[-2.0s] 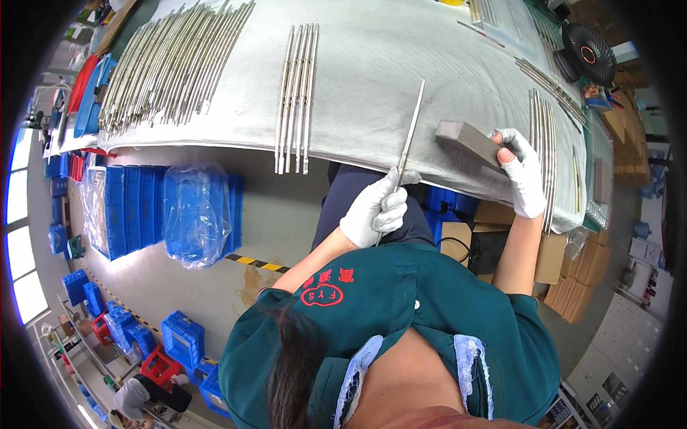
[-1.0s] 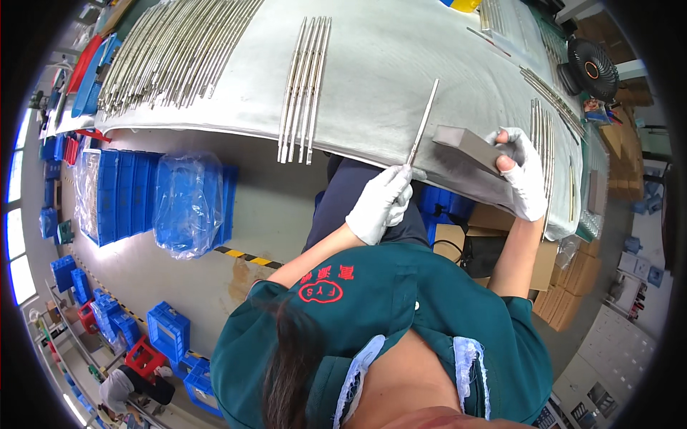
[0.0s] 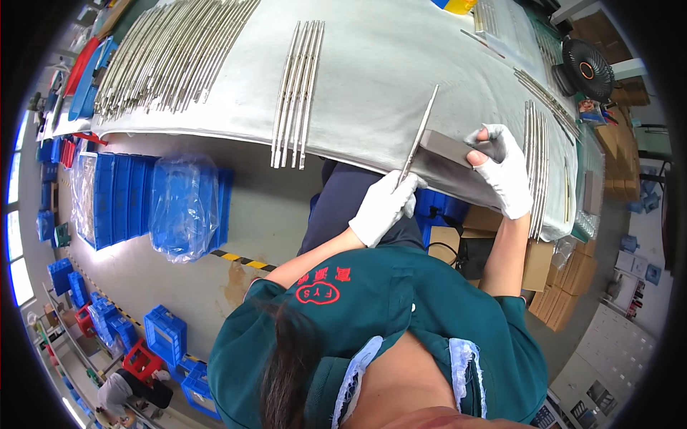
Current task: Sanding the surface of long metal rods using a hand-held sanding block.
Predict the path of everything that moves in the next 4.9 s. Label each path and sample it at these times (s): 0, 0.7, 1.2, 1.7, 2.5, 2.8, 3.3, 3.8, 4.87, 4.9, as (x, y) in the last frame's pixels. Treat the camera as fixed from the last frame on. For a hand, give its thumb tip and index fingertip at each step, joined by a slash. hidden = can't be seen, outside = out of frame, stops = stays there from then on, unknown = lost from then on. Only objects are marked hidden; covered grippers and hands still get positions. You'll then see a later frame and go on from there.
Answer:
gray sanding block: (449, 149) (463, 115) (463, 115) (463, 115) (463, 115) (463, 115) (463, 115) (456, 111) (431, 110) (425, 112)
long metal rod: (411, 159) (444, 173) (518, 159) (526, 160) stops
long metal rod: (311, 92) (311, 92) (311, 92) (311, 90) (318, 101) (389, 115) (395, 173) (391, 181) (391, 165) (391, 166)
left hand: (413, 175)/(422, 186) (422, 204)/(423, 207) (393, 176)/(402, 186) (294, 142)/(333, 157) (323, 153)/(351, 181) (384, 197)/(400, 204) (393, 177)/(403, 203) (382, 179)/(401, 200) (375, 180)/(406, 193) (376, 180)/(407, 194)
right hand: (466, 156)/(478, 139) (417, 196)/(415, 185) (515, 152)/(531, 133) (480, 133)/(495, 104) (378, 161)/(360, 122) (405, 142)/(402, 124) (447, 135)/(478, 87) (449, 133)/(476, 98) (441, 138)/(431, 108) (436, 144)/(420, 117)

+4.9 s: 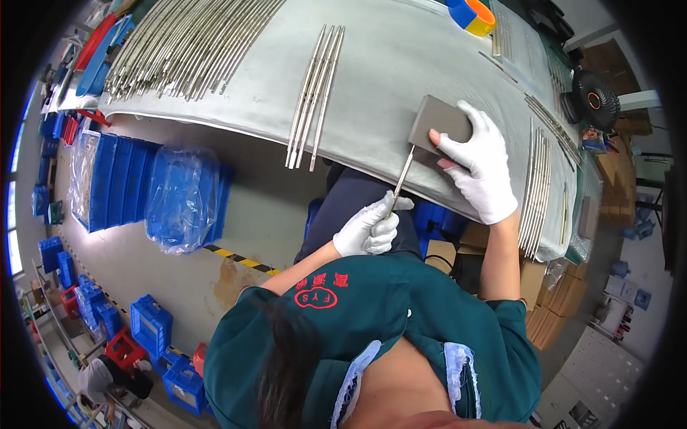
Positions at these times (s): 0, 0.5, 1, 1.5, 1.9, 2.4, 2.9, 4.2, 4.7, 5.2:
gray sanding block: (440, 129) (413, 129) (407, 132) (442, 137) (472, 158) (403, 148) (457, 151) (426, 153) (473, 157) (470, 155)
long metal rod: (401, 178) (402, 184) (402, 188) (407, 188) (408, 186) (408, 188) (411, 188) stops
left hand: (383, 190)/(412, 206) (389, 191)/(415, 205) (385, 195)/(397, 217) (388, 193)/(400, 215) (396, 187)/(419, 207) (403, 189)/(419, 209) (402, 187)/(421, 207) (415, 191)/(421, 207) (411, 188)/(426, 210) (411, 189)/(423, 213)
right hand: (446, 161)/(434, 133) (428, 158)/(410, 136) (419, 166)/(404, 139) (448, 170)/(438, 145) (470, 184)/(475, 151) (415, 176)/(396, 159) (467, 179)/(452, 160) (435, 176)/(422, 164) (480, 184)/(468, 164) (475, 183)/(465, 163)

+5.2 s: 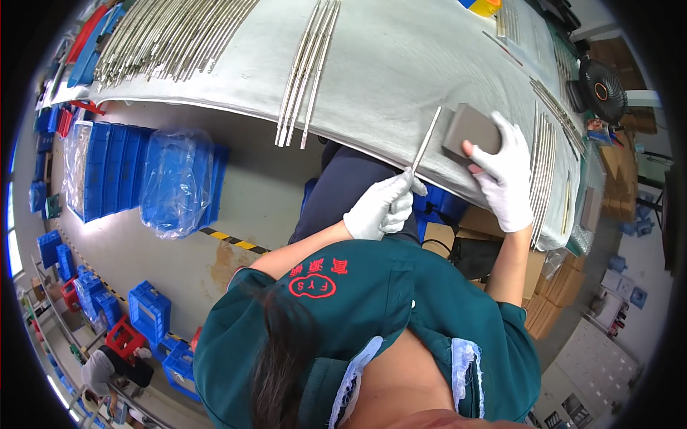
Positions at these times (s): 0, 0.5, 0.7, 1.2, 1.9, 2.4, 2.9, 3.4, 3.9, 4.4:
gray sanding block: (471, 135) (472, 135) (472, 135) (437, 139) (464, 144) (431, 133) (421, 132) (416, 138) (461, 146) (417, 121)
long metal rod: (413, 168) (410, 171) (407, 174) (414, 167) (416, 166) (410, 167) (413, 166) (404, 169) (415, 169) (386, 169)
left hand: (408, 169)/(421, 194) (401, 168)/(422, 193) (397, 175)/(416, 197) (410, 168)/(422, 188) (417, 170)/(428, 187) (415, 170)/(423, 186) (408, 163)/(425, 188) (408, 166)/(420, 184) (412, 169)/(422, 191) (382, 152)/(391, 173)
right hand: (476, 164)/(465, 143) (473, 166)/(468, 141) (472, 166)/(468, 140) (441, 162)/(432, 146) (472, 170)/(460, 152) (436, 158)/(423, 143) (427, 161)/(416, 142) (424, 164)/(405, 149) (465, 174)/(456, 156) (393, 147)/(422, 111)

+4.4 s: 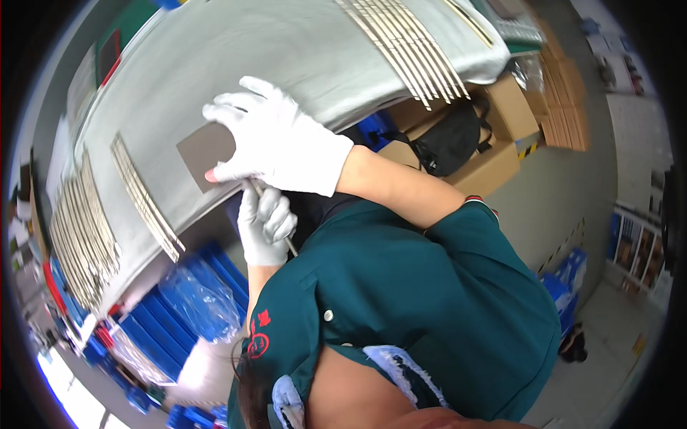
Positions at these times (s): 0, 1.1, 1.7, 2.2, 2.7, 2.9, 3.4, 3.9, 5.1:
gray sanding block: (209, 153) (258, 133) (258, 133) (258, 133) (272, 91) (280, 96) (242, 122) (238, 133) (252, 118)
long metal rod: (257, 188) (257, 173) (260, 172) (271, 166) (273, 164) (275, 164) (274, 166) (276, 166) (279, 156)
left hand: (241, 181)/(263, 186) (246, 175)/(272, 188) (249, 173)/(275, 184) (261, 168)/(296, 177) (261, 172)/(299, 168) (263, 172)/(302, 168) (266, 173)/(296, 173) (266, 171)/(297, 169) (278, 159)/(310, 170)
right hand: (226, 184)/(215, 132) (390, 183)/(373, 171) (440, 172)/(435, 172) (455, 169)/(455, 169) (317, 105)/(278, 70) (322, 114)/(296, 86) (292, 129)/(254, 131) (283, 143)/(251, 141) (293, 124)/(264, 127)

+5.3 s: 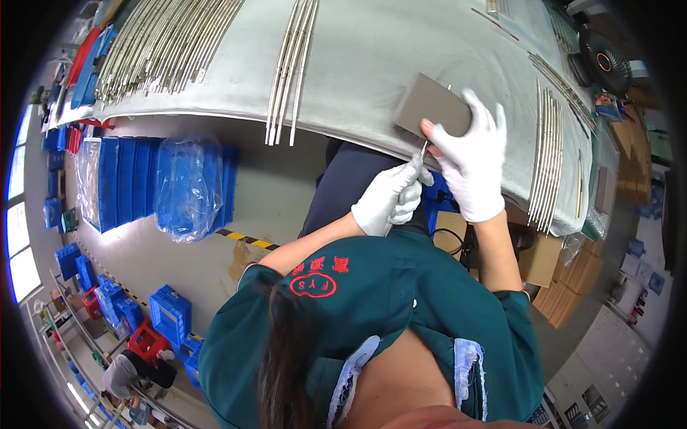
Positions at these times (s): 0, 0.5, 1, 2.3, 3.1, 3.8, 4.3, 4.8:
gray sanding block: (433, 109) (425, 119) (474, 135) (476, 128) (450, 128) (489, 125) (470, 99) (486, 83)
long metal rod: (421, 156) (421, 156) (426, 158) (421, 159) (418, 157) (408, 163) (401, 166) (407, 170)
left hand: (416, 155)/(426, 185) (410, 154)/(424, 183) (414, 152)/(431, 185) (408, 155)/(425, 179) (410, 154)/(427, 181) (396, 161)/(415, 182) (386, 165)/(408, 184) (401, 169)/(419, 182)
right hand: (440, 143)/(427, 124) (431, 149)/(418, 132) (479, 165)/(468, 145) (481, 159)/(471, 138) (458, 153)/(443, 138) (486, 155)/(491, 127) (470, 133)/(472, 102) (479, 113)/(489, 81)

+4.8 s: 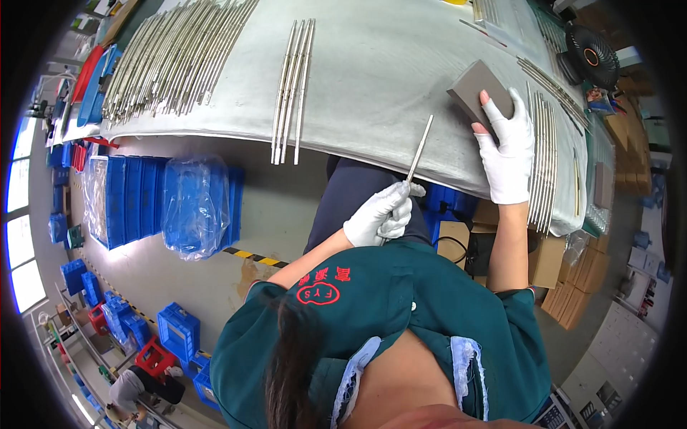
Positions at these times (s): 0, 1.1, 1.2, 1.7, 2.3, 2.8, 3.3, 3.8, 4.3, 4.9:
gray sanding block: (480, 94) (474, 108) (474, 108) (474, 108) (474, 108) (502, 95) stops
long metal rod: (408, 182) (569, 163) (560, 164) (560, 163) (558, 171) stops
long metal rod: (304, 90) (304, 90) (304, 90) (304, 90) (305, 89) (308, 84) (312, 86) (313, 85) (410, 121) (414, 175)
left hand: (403, 183)/(421, 194) (386, 180)/(400, 199) (381, 175)/(396, 194) (360, 161)/(378, 175) (290, 141)/(328, 151) (288, 137)/(321, 147) (325, 147)/(343, 157) (306, 139)/(332, 153) (429, 220)/(426, 225) (414, 182)/(422, 204)
right hand: (475, 124)/(483, 92) (566, 159)/(571, 155) (560, 160)/(566, 151) (563, 157)/(563, 143) unknown

